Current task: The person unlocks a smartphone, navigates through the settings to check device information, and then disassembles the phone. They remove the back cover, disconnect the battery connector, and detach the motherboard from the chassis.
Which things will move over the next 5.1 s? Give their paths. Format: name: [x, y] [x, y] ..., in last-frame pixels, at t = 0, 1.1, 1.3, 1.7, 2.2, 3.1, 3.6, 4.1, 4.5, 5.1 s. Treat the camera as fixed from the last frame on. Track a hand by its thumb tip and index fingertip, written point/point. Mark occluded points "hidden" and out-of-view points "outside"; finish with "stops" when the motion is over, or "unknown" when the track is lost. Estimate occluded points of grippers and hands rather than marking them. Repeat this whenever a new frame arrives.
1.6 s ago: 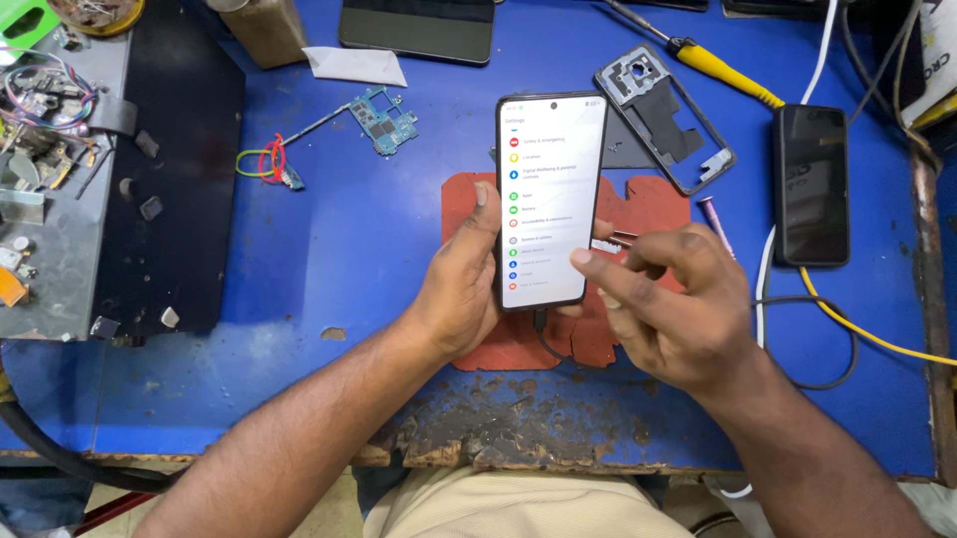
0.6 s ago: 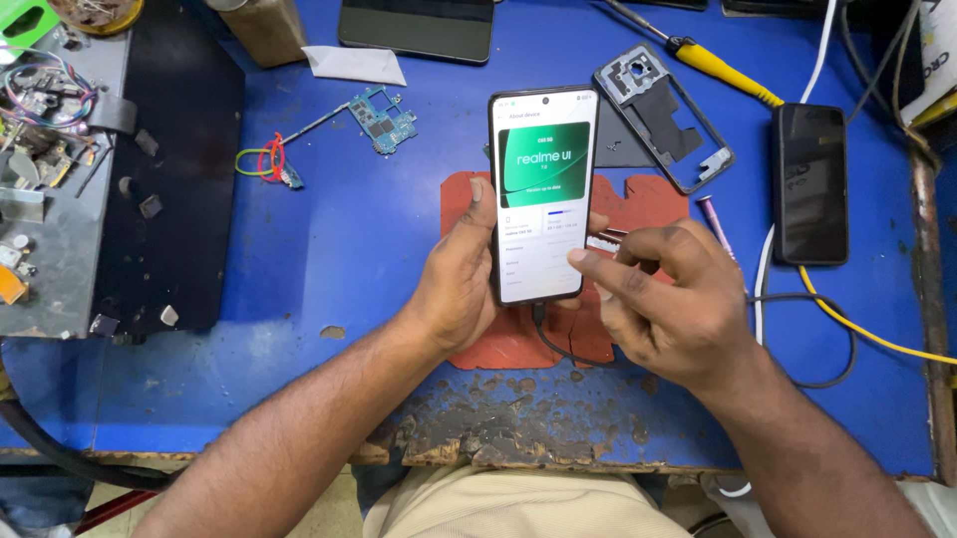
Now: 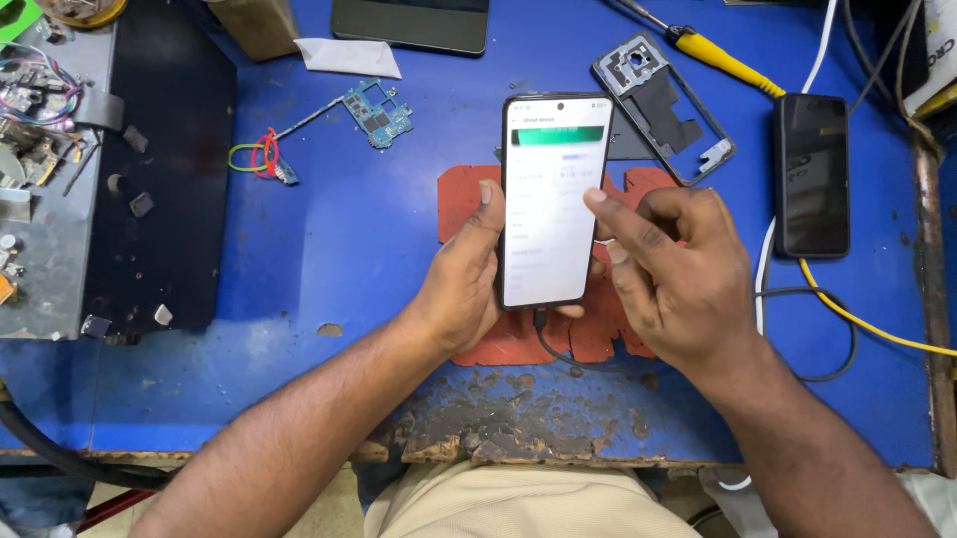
right hand: [612, 247]/[597, 198] [605, 257]/[582, 210] [605, 256]/[584, 209] [607, 255]/[593, 213] [603, 263]/[585, 238] [591, 291]/[556, 264] [588, 284]/[554, 253] [591, 290]/[552, 260] [591, 294]/[551, 265] [586, 308]/[549, 284]

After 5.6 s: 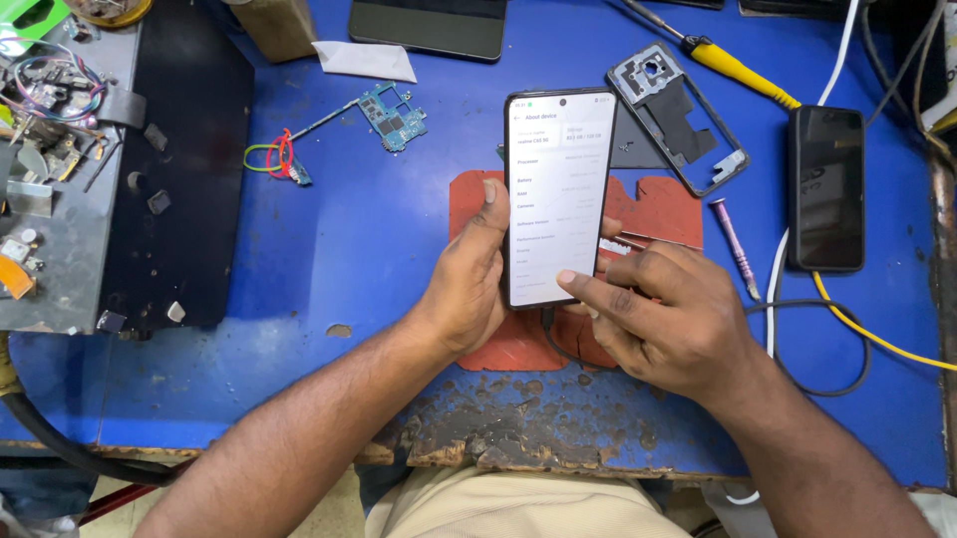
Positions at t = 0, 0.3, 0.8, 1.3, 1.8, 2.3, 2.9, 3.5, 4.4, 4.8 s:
right hand: [596, 303]/[567, 277] [599, 301]/[568, 274] [595, 299]/[567, 276] [594, 289]/[572, 250] [591, 312]/[557, 285] [589, 314]/[556, 288] [586, 302]/[562, 271] [596, 280]/[576, 247] [605, 290]/[572, 259] [603, 310]/[563, 291]

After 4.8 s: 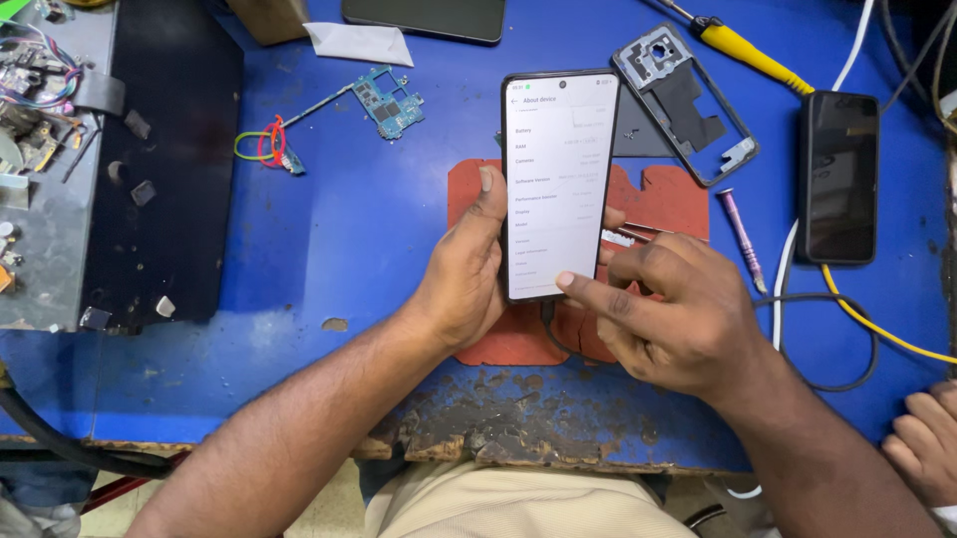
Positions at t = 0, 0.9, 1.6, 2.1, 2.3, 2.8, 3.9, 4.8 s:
right hand: [605, 302]/[564, 282] [602, 294]/[564, 277] [623, 274]/[594, 248] [611, 273]/[588, 245] [606, 273]/[580, 244] [624, 257]/[608, 231] [629, 258]/[611, 229] [621, 260]/[604, 235]

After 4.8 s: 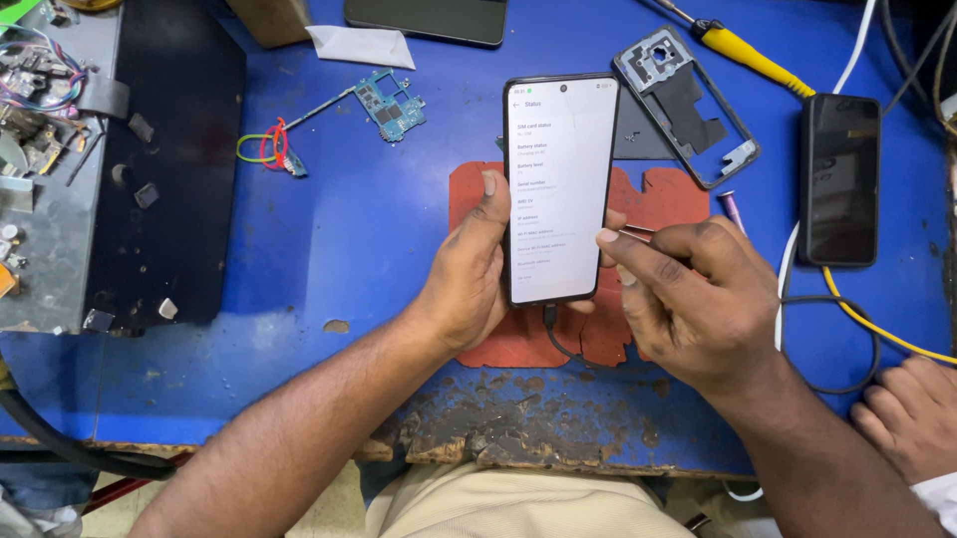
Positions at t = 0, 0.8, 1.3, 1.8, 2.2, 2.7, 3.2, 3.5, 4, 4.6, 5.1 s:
smartphone with open back: [559, 190] [561, 188] [565, 194] [571, 197] [571, 198] [575, 202] [579, 211] [587, 220] stops
left hand: [488, 171]/[594, 178] [487, 171]/[589, 175] [496, 178]/[589, 179] [501, 184]/[587, 202] [502, 179]/[593, 202] [505, 186]/[590, 203] [508, 185]/[604, 197] [519, 196]/[615, 226] [518, 193]/[614, 235] [527, 198]/[624, 253] [520, 195]/[621, 239]
right hand: [624, 262]/[607, 237] [620, 281]/[592, 256] [613, 279]/[590, 251] [615, 264]/[597, 235] [615, 259]/[609, 219] [606, 265]/[624, 195] [597, 271]/[631, 181] [598, 277]/[654, 171] [608, 278]/[665, 165] [594, 279]/[625, 180] [602, 276]/[631, 185]

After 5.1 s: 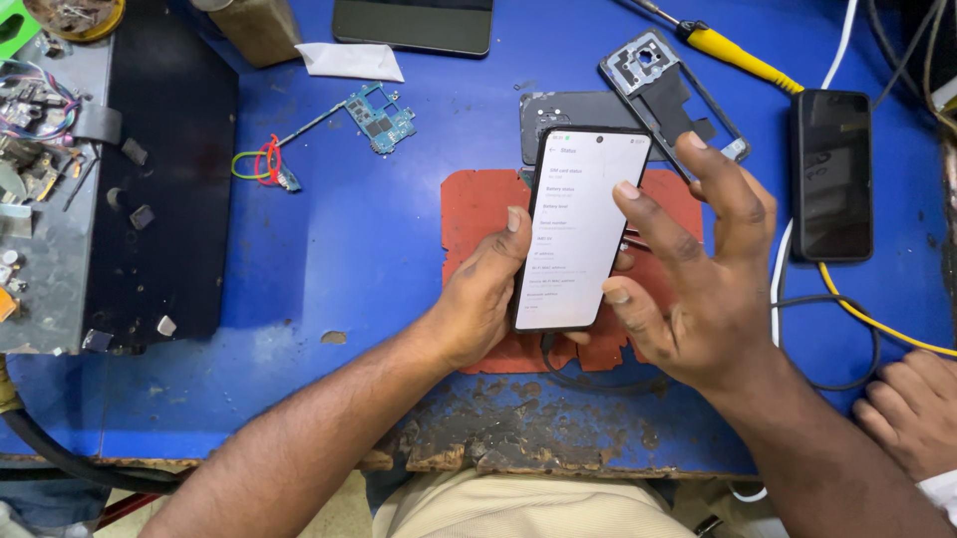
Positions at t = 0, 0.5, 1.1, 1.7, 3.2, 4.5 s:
smartphone with open back: [579, 230] [575, 219] [570, 212] [570, 212] [565, 187] [564, 194]
left hand: [509, 203]/[614, 244] [502, 196]/[604, 216] [494, 194]/[596, 208] [497, 197]/[578, 208] [508, 188]/[599, 173] [507, 189]/[596, 181]
right hand: [596, 282]/[621, 190] [613, 269]/[621, 208] [607, 271]/[617, 217] [599, 283]/[604, 223] [573, 297]/[567, 220] [601, 268]/[615, 223]

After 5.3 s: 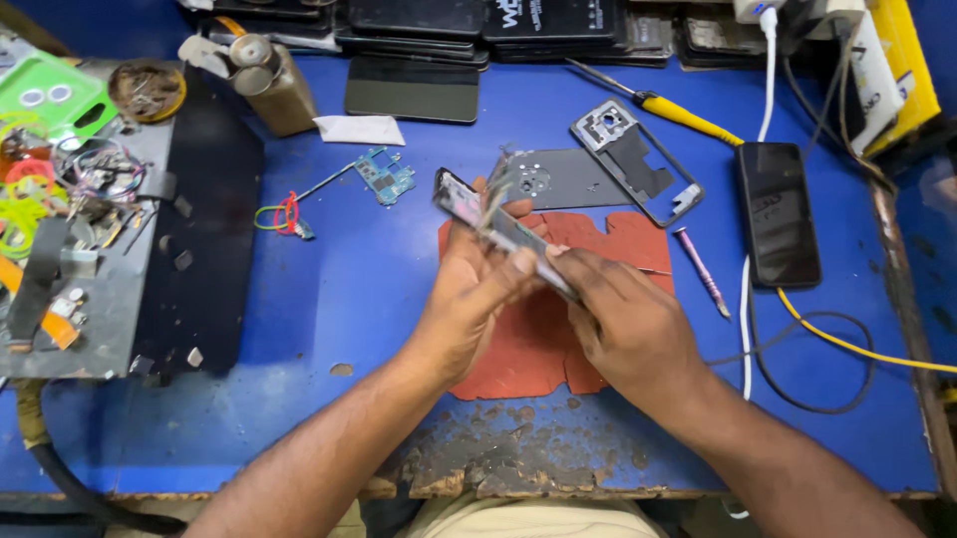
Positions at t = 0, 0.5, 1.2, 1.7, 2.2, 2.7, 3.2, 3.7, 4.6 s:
smartphone with open back: [508, 235] [483, 241] [483, 245] [514, 287] [545, 323] [550, 321] [570, 282] [584, 273] [573, 270]
black charging cable: [725, 359] [592, 303] [589, 316] [628, 333] stops
smartphone motherboard with camera modules: [498, 187] [450, 201] [439, 204] [497, 224] [545, 260] [581, 270] [613, 268] [610, 224] [605, 237]
left hand: [525, 255]/[508, 195] [490, 239]/[487, 174] [438, 215]/[492, 174] [481, 224]/[553, 231] [526, 259]/[587, 295] [574, 344]/[593, 281] [593, 350]/[567, 193] [583, 325]/[596, 208] [597, 332]/[556, 199]
right hand: [574, 304]/[557, 255] [574, 304]/[577, 281] [567, 313]/[588, 282] [607, 277]/[615, 267] [580, 299]/[581, 280] [594, 290]/[603, 245] [646, 237]/[612, 201] [615, 267]/[610, 212] [622, 233]/[599, 234]

